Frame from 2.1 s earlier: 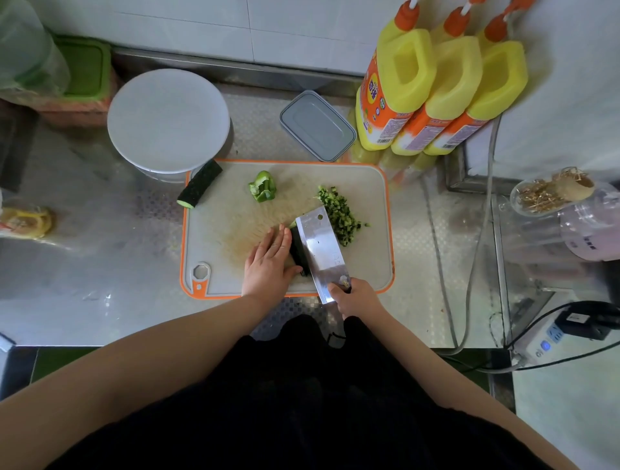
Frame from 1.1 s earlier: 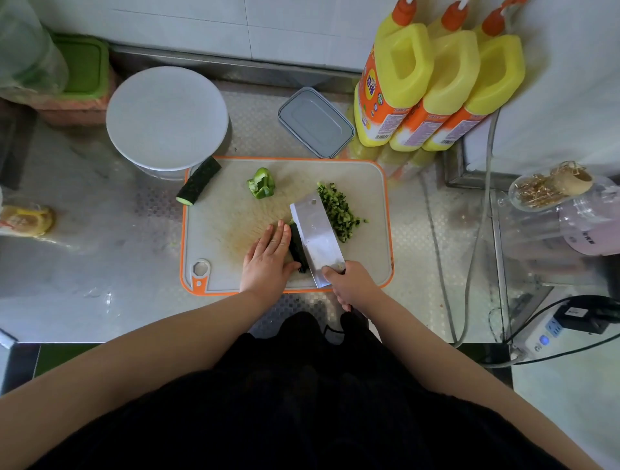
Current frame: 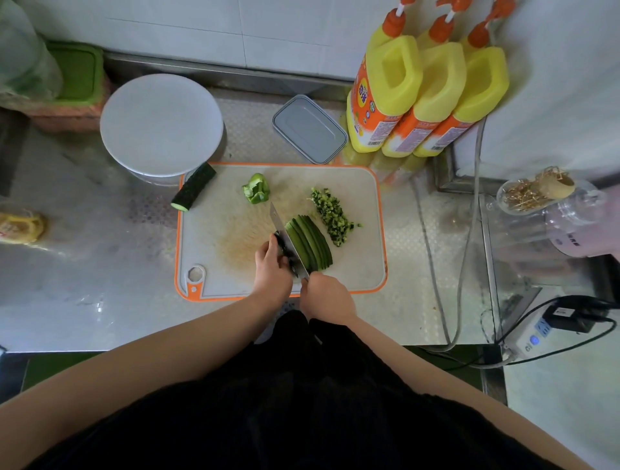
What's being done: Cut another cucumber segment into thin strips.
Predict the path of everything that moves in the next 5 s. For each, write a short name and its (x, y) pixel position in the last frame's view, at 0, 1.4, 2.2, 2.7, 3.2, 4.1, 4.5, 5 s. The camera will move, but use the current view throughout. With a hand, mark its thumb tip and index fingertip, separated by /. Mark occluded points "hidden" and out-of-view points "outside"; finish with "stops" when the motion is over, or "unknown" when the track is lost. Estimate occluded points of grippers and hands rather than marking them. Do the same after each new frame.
steel cleaver with black handle: (290, 246) (284, 237) (292, 236) (302, 238) (322, 217) (313, 214) (310, 209) (311, 207)
cucumber segment cut lengthwise: (288, 252) (286, 250) (292, 251) (296, 251) (288, 238) (264, 212) (268, 213) (273, 219)
left hand: (282, 258)/(272, 235) (290, 265)/(286, 244) (285, 253)/(278, 229) (292, 245)/(284, 235) (283, 236)/(287, 230) (259, 213)/(278, 215) (264, 212)/(278, 214) (272, 211)/(274, 210)
right hand: (306, 281)/(311, 285) (303, 273)/(305, 274) (307, 272)/(309, 271) (314, 273)/(319, 274) (327, 261)/(336, 258) (335, 249)/(367, 273) (333, 246)/(363, 273) (326, 240)/(350, 270)

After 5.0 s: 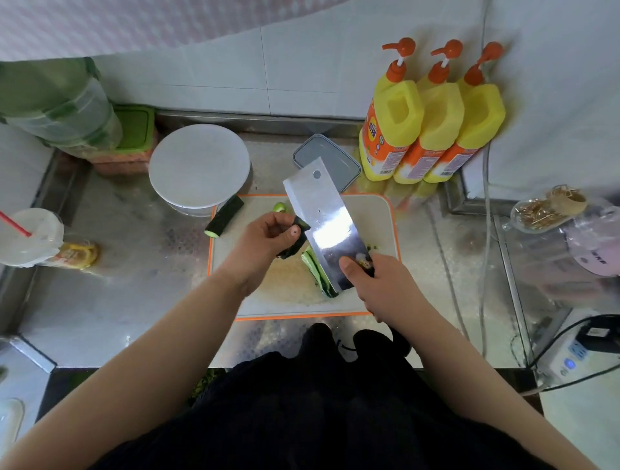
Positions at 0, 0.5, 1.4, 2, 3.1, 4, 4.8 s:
steel cleaver with black handle: (328, 226) (310, 256) (330, 258) (306, 253) (309, 269) (314, 276) (307, 271)
cucumber segment cut lengthwise: (294, 238) (303, 272) (313, 270) (296, 267) (301, 276) stops
left hand: (294, 232)/(296, 231) (297, 270)/(302, 266) (315, 268)/(304, 258) (286, 260)/(292, 257) (293, 269)/(287, 262) (294, 267)/(289, 258) (288, 260)/(298, 263)
right hand: (343, 255)/(366, 282) (325, 279)/(332, 293) (350, 278)/(359, 290) (318, 282)/(325, 301) (326, 295)/(336, 309) (333, 301)/(342, 311) (329, 300)/(333, 307)

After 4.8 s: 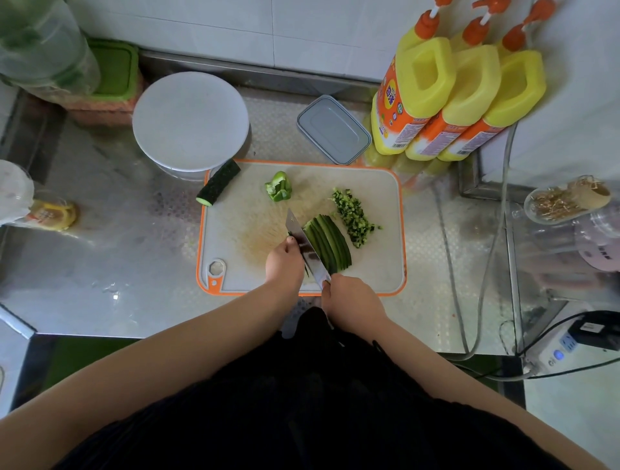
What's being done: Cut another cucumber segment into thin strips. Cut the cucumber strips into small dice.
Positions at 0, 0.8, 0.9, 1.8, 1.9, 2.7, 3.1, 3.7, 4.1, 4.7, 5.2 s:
steel cleaver with black handle: (307, 250) (305, 241) (304, 239) (297, 236) (298, 237) (300, 237) (362, 221) (380, 226) (375, 229) (377, 235) (374, 235)
cucumber segment cut lengthwise: (298, 254) (301, 253) (302, 253) (303, 253) (303, 253) (301, 253) (307, 250) (299, 249) (300, 240) (310, 241) (312, 242)
left hand: (287, 236)/(297, 239) (292, 235)/(300, 241) (292, 235)/(301, 239) (293, 237)/(302, 241) (293, 236)/(300, 242) (292, 249)/(292, 231) (310, 250)/(297, 230) (296, 242)/(296, 239) (300, 242)/(295, 238) (320, 263)/(305, 244) (319, 261)/(301, 240)
right hand: (329, 282)/(332, 289) (326, 279)/(326, 286) (323, 274)/(323, 282) (318, 277)/(318, 280) (314, 277)/(313, 279) (319, 273)/(323, 279) (363, 255)/(362, 269) (377, 262)/(374, 274) (374, 265)/(373, 281) stops

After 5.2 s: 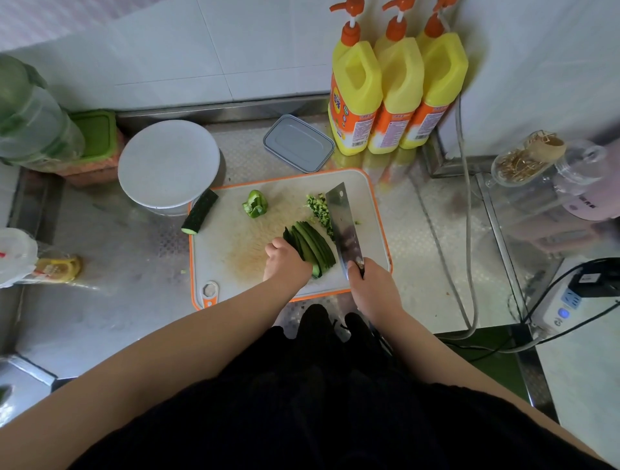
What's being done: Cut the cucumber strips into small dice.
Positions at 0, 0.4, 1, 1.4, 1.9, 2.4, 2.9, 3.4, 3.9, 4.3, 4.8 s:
steel cleaver with black handle: (345, 229) (343, 232) (311, 242) (270, 257) (269, 260) (262, 261) (263, 258) (260, 258) (260, 252) (255, 258) (256, 261)
cucumber segment cut lengthwise: (294, 248) (294, 247) (268, 278) stops
left hand: (303, 265)/(283, 249) (295, 266)/(281, 246) (248, 281)/(260, 272) (255, 287)/(257, 275) (251, 275)/(259, 271) (255, 279)/(260, 274) stops
right hand: (351, 260)/(353, 275) (352, 266)/(354, 280) (327, 269)/(339, 284) (293, 273)/(304, 281) (291, 279)/(304, 288) (288, 278)/(300, 289) (287, 278)/(298, 287) (285, 273)/(296, 282) (283, 272)/(299, 284) (281, 275)/(296, 287) (278, 277)/(291, 285)

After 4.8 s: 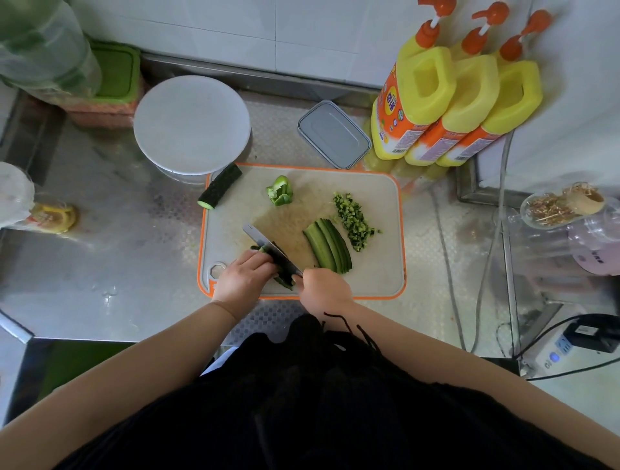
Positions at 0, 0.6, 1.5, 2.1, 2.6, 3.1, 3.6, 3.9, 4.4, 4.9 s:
left hand: (268, 270)/(274, 268) (265, 270)/(275, 267) (268, 268)/(273, 267) (266, 272)/(274, 267) (258, 279)/(271, 272) (262, 275)/(272, 271) (269, 270)/(268, 274) (267, 273)/(269, 273) stops
right hand: (296, 274)/(306, 284) (299, 276)/(309, 290) (300, 272)/(314, 286) (295, 282)/(302, 290) (299, 278)/(311, 293) (294, 284)/(301, 293) (299, 275)/(312, 290) (295, 281)/(312, 296) (292, 280)/(298, 288) (293, 279)/(307, 290)

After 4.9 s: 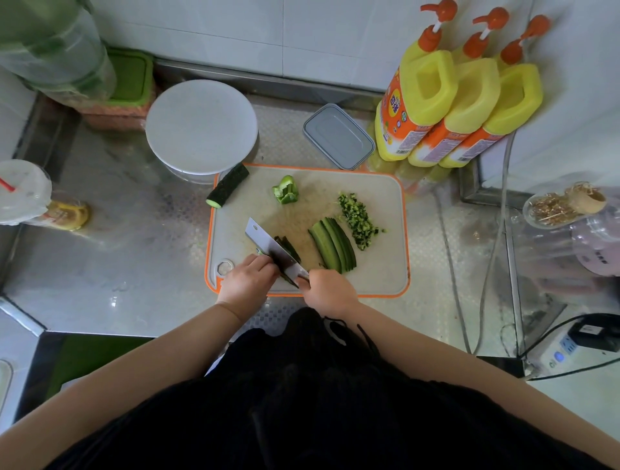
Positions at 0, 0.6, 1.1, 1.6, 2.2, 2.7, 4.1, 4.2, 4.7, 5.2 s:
steel cleaver with black handle: (277, 251) (269, 249) (282, 235) (278, 232) (289, 232) (324, 227) (343, 223) (344, 223) (369, 211) (398, 219)
cucumber segment cut lengthwise: (281, 263) (282, 260) (283, 265) (284, 266) (284, 263) (291, 264) (296, 249) (297, 246) hidden hidden
left hand: (270, 270)/(272, 272) (269, 271)/(271, 273) (281, 267)/(275, 271) (270, 275)/(272, 269) (262, 274)/(268, 269) (264, 277)/(290, 242) (289, 254)/(279, 245) (289, 254)/(279, 247) (300, 252)/(314, 235) (326, 248)/(350, 228)
right hand: (298, 275)/(312, 287) (294, 277)/(302, 284) (296, 260)/(309, 273) (294, 261)/(309, 274) (303, 257)/(315, 274) (330, 254)/(347, 274) (344, 251)/(363, 271) (346, 249)/(365, 270) (369, 241)/(374, 262) (389, 248)/(398, 273)

